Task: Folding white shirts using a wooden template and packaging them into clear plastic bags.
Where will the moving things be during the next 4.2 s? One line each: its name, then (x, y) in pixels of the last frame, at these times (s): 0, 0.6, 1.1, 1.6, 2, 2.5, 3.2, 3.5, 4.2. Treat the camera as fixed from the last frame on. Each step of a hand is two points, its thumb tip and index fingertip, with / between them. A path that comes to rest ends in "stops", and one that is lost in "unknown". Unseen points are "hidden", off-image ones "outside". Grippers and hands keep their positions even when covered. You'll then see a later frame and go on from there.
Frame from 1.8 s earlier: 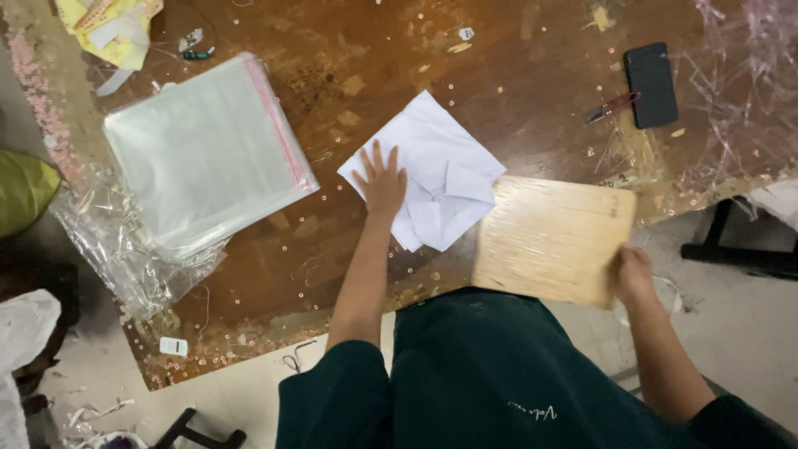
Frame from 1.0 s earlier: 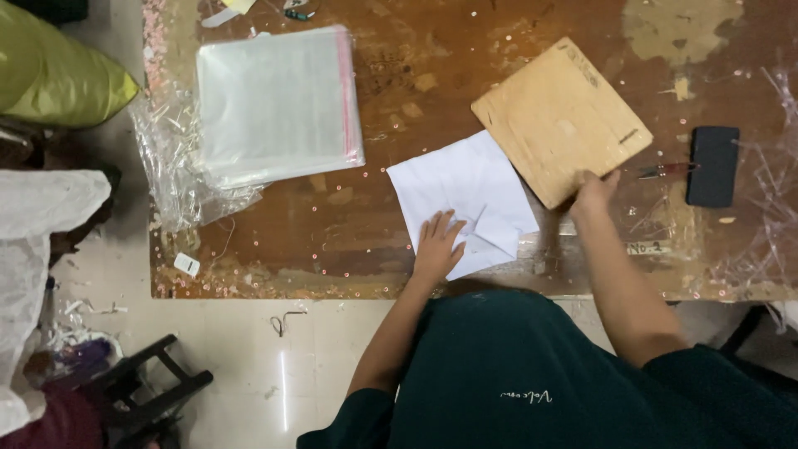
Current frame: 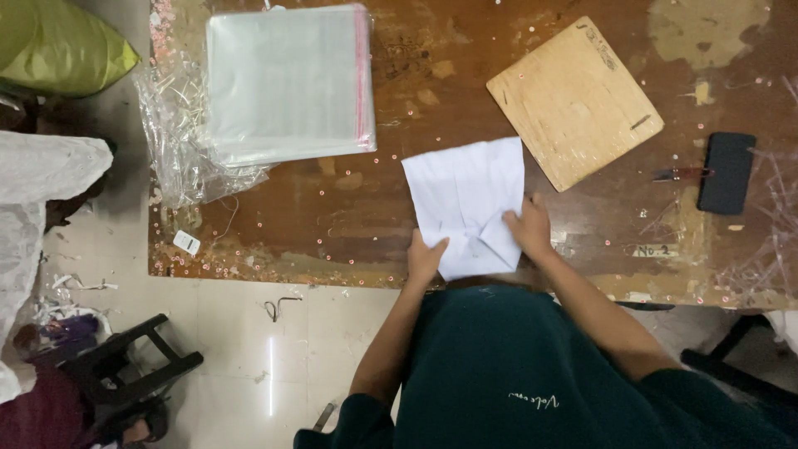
white shirt: (466, 206) (468, 184) (471, 193) (468, 193) (470, 194) (512, 211) (533, 234) (533, 228) (480, 204)
clear plastic bag: hidden hidden hidden hidden (288, 70) (394, 193) (395, 190) (392, 184) (454, 176)
left hand: (446, 237)/(426, 232) (497, 241)/(492, 214) (363, 128)/(357, 123) (346, 119)/(339, 119) (331, 124)/(332, 128) (430, 244)/(427, 246) (463, 224)/(459, 197) (455, 201)/(458, 183) (512, 248)/(527, 232)
right hand: (509, 212)/(515, 208) (466, 202)/(472, 207) (471, 200)/(480, 201) (466, 197)/(477, 199) (471, 203)/(482, 204) (513, 224)/(520, 229) (537, 248)/(545, 248) (538, 251)/(544, 247) (510, 254)/(515, 246)

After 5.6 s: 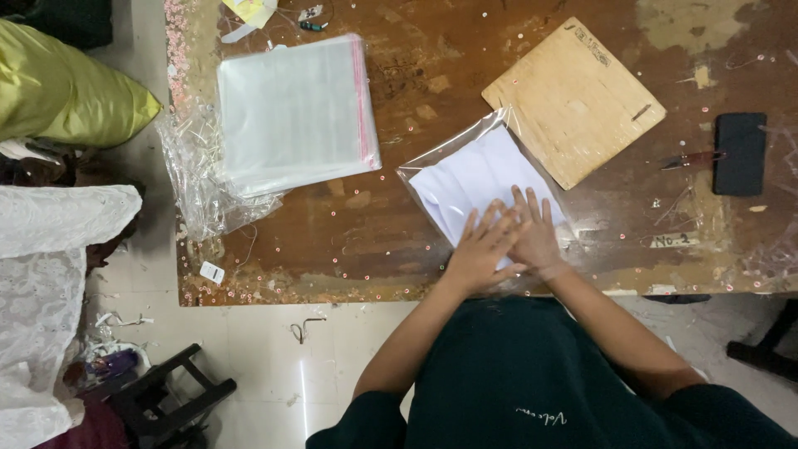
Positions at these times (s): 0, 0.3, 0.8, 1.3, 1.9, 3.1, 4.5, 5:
white shirt: (486, 193) (490, 199) (496, 203) (497, 202) (503, 188) (480, 171) stops
clear plastic bag: (486, 197) (492, 203) (498, 207) (497, 206) (500, 195) (493, 174) (481, 181) (481, 187)
left hand: (532, 271)/(532, 224) (516, 263)/(513, 223) (486, 255)/(482, 233) (465, 247)/(453, 244) (516, 230)/(519, 224) (468, 265)/(465, 255) (418, 244)/(418, 243) (428, 265)/(435, 259)
right hand: (497, 234)/(498, 202) (482, 257)/(477, 229) (475, 261)/(473, 234) (525, 246)/(544, 219) (518, 248)/(505, 256) (478, 277)/(471, 268) (696, 245)/(698, 240) (563, 249)/(548, 227)

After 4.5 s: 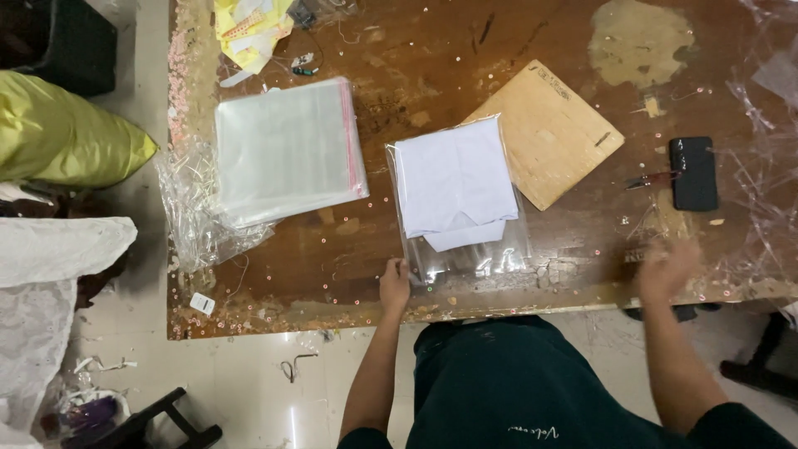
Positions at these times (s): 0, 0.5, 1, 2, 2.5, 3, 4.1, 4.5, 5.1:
white shirt: (455, 183) (455, 183) (455, 183) (463, 230) (460, 225) (448, 195) (456, 212) (443, 229) (444, 137)
clear plastic bag: (459, 200) (459, 205) (454, 193) (464, 231) (465, 231) (459, 218) (458, 221) (445, 229) (445, 139)
left hand: (403, 260)/(403, 261) (414, 282)/(420, 275) (411, 267)/(411, 269) (469, 290)/(476, 269) (459, 297)/(474, 276) (455, 277)/(469, 260) (460, 288)/(472, 266) (501, 297)/(492, 260) (514, 303)/(520, 277)
right hand: (659, 251)/(661, 246) (539, 260)/(523, 240) (531, 259)/(521, 244) (489, 277)/(482, 254) (479, 286)/(464, 259) (477, 273)/(463, 247) (475, 277)/(461, 250) (471, 204)/(478, 183) (497, 109)/(492, 112)

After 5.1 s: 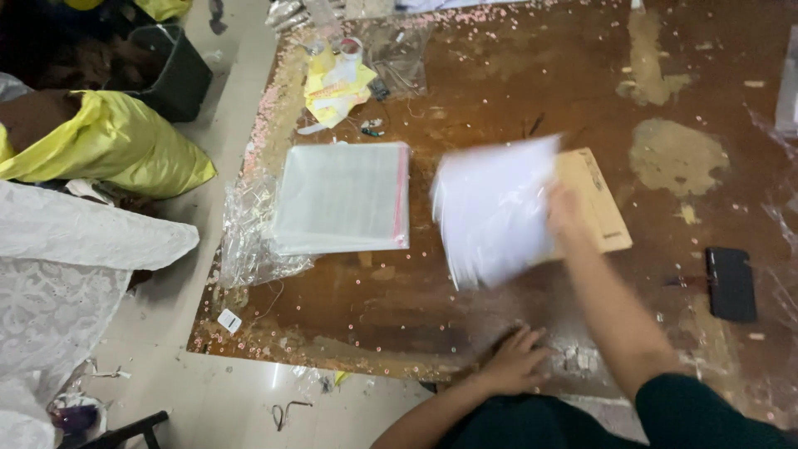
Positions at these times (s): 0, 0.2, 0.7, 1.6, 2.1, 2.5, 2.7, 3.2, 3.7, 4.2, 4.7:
white shirt: (496, 210) (642, 8) hidden hidden hidden hidden hidden hidden hidden hidden hidden
clear plastic bag: (496, 212) (639, 12) hidden hidden hidden hidden hidden hidden hidden hidden hidden
left hand: (551, 378)/(558, 354) (537, 368)/(544, 344) (560, 382)/(546, 338) (553, 392)/(555, 352) outside outside outside outside outside outside outside
right hand: (548, 194)/(543, 196) (639, 129)/(648, 119) (537, 371)/(540, 335) (541, 384)/(551, 353) outside outside outside outside outside outside outside

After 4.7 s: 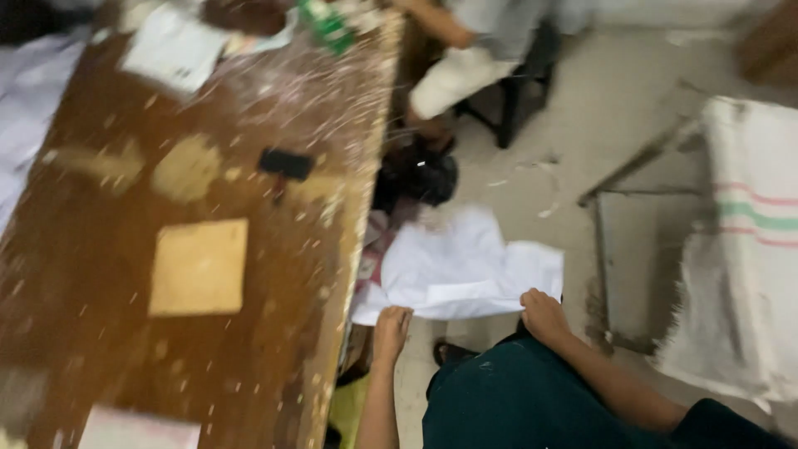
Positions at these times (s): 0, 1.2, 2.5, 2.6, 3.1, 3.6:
wooden folding board: (199, 267) (199, 267) (199, 267) (199, 267) (189, 251) (113, 226)
white shirt: (461, 268) (350, 212) (289, 310) (286, 312) (289, 303) (273, 307)
left hand: (409, 313)/(411, 309) (288, 310)/(299, 308) (244, 382)/(228, 385) (245, 383)/(226, 386) (244, 385)/(223, 387) (246, 391)/(224, 400)
right hand: (526, 308)/(525, 303) (281, 156)/(269, 152) (234, 263)/(229, 251) (210, 243)/(208, 232) (190, 225)/(199, 215) (88, 175)/(96, 178)

